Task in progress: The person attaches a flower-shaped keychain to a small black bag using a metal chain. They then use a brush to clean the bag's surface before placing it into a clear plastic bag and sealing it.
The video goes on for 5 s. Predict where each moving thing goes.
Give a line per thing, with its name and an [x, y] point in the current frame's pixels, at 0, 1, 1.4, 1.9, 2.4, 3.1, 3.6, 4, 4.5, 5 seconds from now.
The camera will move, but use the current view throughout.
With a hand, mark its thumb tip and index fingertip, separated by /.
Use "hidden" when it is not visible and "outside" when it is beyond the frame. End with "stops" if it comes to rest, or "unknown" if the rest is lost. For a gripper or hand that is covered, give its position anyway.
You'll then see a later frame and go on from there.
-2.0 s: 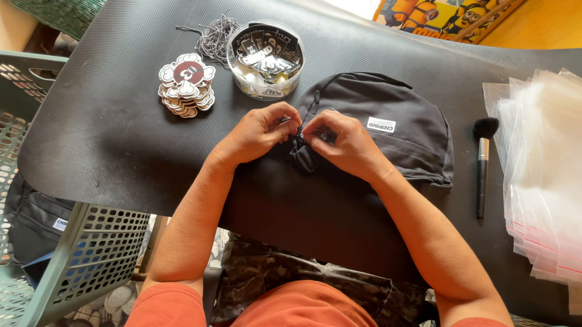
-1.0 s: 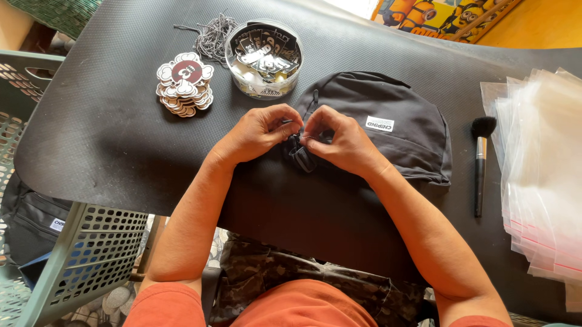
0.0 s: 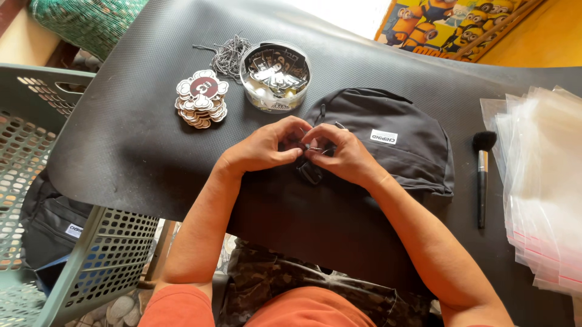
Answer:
thin dark chain cord: [309, 149] [309, 144] [317, 144] [318, 134] [320, 132] [319, 137] [320, 133] [318, 135] [323, 132] [335, 124]
left hand: [302, 153]/[313, 131] [308, 139]/[315, 115] [316, 116]/[325, 93] [336, 100]/[342, 80] [337, 107]/[338, 89] [315, 153]/[312, 149] [312, 146]/[312, 141] [311, 141]/[316, 134] [308, 157]/[324, 135] [339, 110]/[338, 109]
right hand: [308, 156]/[305, 143] [319, 157]/[316, 145] [345, 133]/[343, 128] [342, 128]/[338, 117] [329, 122]/[328, 118] [329, 124]/[331, 121] [331, 123]/[332, 122] [330, 127]/[331, 125] [331, 123]/[334, 121] [335, 123]/[339, 118]

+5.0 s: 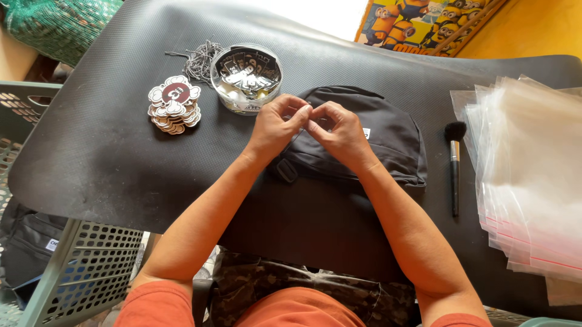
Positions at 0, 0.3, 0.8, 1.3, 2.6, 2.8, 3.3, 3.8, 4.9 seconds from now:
flower-shaped maroon and white tag: [176, 94] [176, 94] [176, 94] [176, 94] [176, 94] [176, 94] [172, 95] [170, 89] [257, 102]
thin dark chain cord: [306, 122] [301, 126] [306, 123] [311, 116] [309, 136] [310, 136] [284, 144] [286, 141] [286, 136]
left hand: [308, 108]/[308, 107] [304, 110]/[305, 110] [307, 113]/[308, 114] [304, 114]/[304, 114] [313, 118]/[309, 118] [309, 118]/[310, 114] [192, 105]/[159, 74] [192, 101]/[161, 78] [256, 99]/[263, 117]
right hand: [305, 121]/[309, 116] [313, 124]/[305, 120] [312, 125]/[310, 115] [321, 114]/[320, 98] [311, 136]/[318, 135] [308, 138]/[315, 138] [300, 136]/[308, 135] [300, 136]/[308, 135] [302, 130]/[295, 122]

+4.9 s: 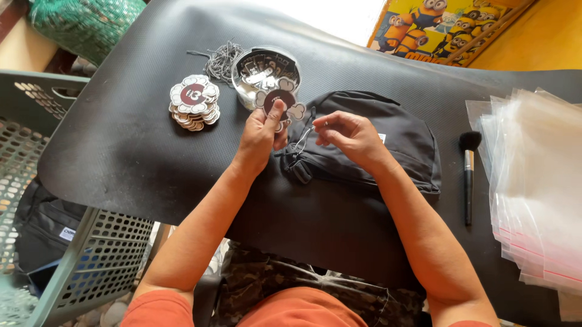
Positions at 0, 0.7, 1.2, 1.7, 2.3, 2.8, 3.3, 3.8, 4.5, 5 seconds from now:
flower-shaped maroon and white tag: [279, 104] [295, 106] [297, 110] stops
left hand: [279, 100]/[284, 118] [295, 116]/[294, 120] [296, 119]/[296, 125] stops
right hand: [321, 133]/[315, 125] [311, 130]/[313, 125] [307, 133]/[310, 129] [310, 131]/[312, 129] [307, 133]/[311, 132] [306, 135]/[310, 132] [307, 132]/[309, 130] [305, 133]/[305, 130] [304, 135]/[305, 131] [308, 135]/[323, 105]

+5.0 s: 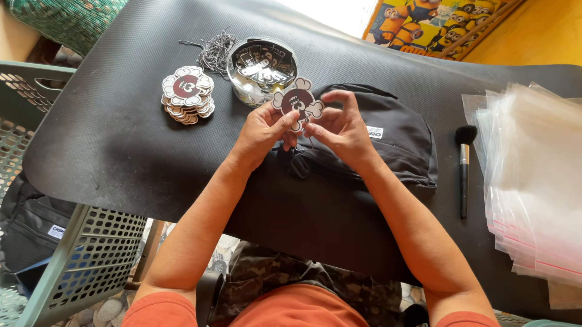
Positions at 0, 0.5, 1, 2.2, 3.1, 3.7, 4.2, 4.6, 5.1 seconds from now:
flower-shaped maroon and white tag: [296, 104] [301, 104] [317, 107] [310, 137] [310, 137] [314, 139] stops
thin dark chain cord: [306, 133] [310, 133] [317, 134] [309, 128] [311, 123] [315, 125] [320, 119] [318, 114] [323, 108]
left hand: [297, 113]/[296, 114] [297, 107]/[299, 113] [308, 133]/[296, 126] [303, 118]/[305, 109] [307, 108]/[304, 102] [317, 117]/[315, 111] [331, 110]/[329, 105] [322, 106]/[321, 104] [324, 107]/[321, 106]
right hand: [307, 128]/[322, 97] [305, 126]/[306, 116] [323, 121]/[324, 113] [322, 115]/[322, 106] [323, 111]/[324, 102] [325, 111]/[325, 102] [327, 107]/[330, 96] [329, 105]/[331, 86] [324, 107]/[331, 88]

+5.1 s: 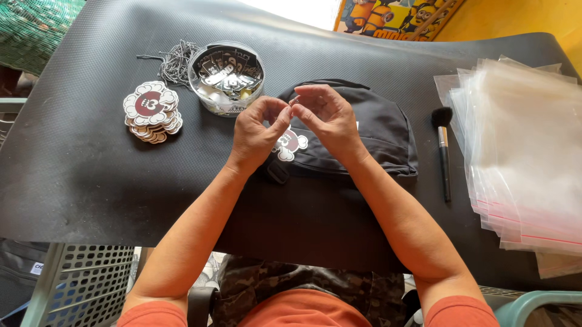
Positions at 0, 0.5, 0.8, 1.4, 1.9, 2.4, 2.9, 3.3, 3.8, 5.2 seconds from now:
thin dark chain cord: [291, 111] [290, 116] [292, 118] [291, 120] [291, 124] [291, 125] [280, 122] [279, 123] [278, 124] [272, 119]
left hand: [291, 109]/[288, 108] [293, 109]/[293, 106] [294, 112]/[295, 112] [294, 118]/[295, 117] [294, 129]/[293, 124] [288, 126]/[283, 125] [283, 130]/[280, 127] [282, 131]/[279, 126] [283, 129]/[279, 129] [271, 121]/[270, 123]
right hand: [292, 109]/[297, 89] [291, 109]/[296, 86] [294, 112]/[291, 89] [303, 113]/[290, 113] [303, 112]/[293, 110] [304, 127]/[294, 125] [299, 127]/[284, 116] [291, 133]/[274, 118] [288, 133]/[275, 121] [274, 127]/[277, 126]

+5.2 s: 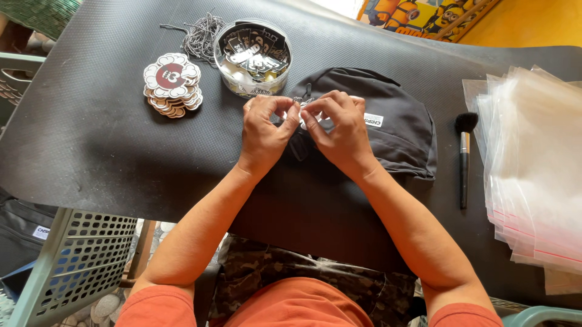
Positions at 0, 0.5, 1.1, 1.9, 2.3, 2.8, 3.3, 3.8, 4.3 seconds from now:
thin dark chain cord: [299, 104] [303, 103] [307, 105] [303, 103] [303, 104] [301, 103] [308, 108] stops
left hand: [298, 106]/[296, 107] [303, 112]/[304, 109] [308, 114]/[304, 110] [306, 112]/[303, 105] [306, 110]/[306, 103] [303, 110]/[304, 104] [309, 115]/[308, 108] [308, 117]/[309, 110] [309, 108]/[307, 113]
right hand: [301, 112]/[304, 111] [306, 109]/[307, 108] [314, 106]/[314, 108] [310, 106]/[311, 108] [307, 105]/[313, 106] [308, 108]/[307, 106] [312, 109]/[313, 110] [313, 112]/[317, 111] [313, 116]/[316, 116]

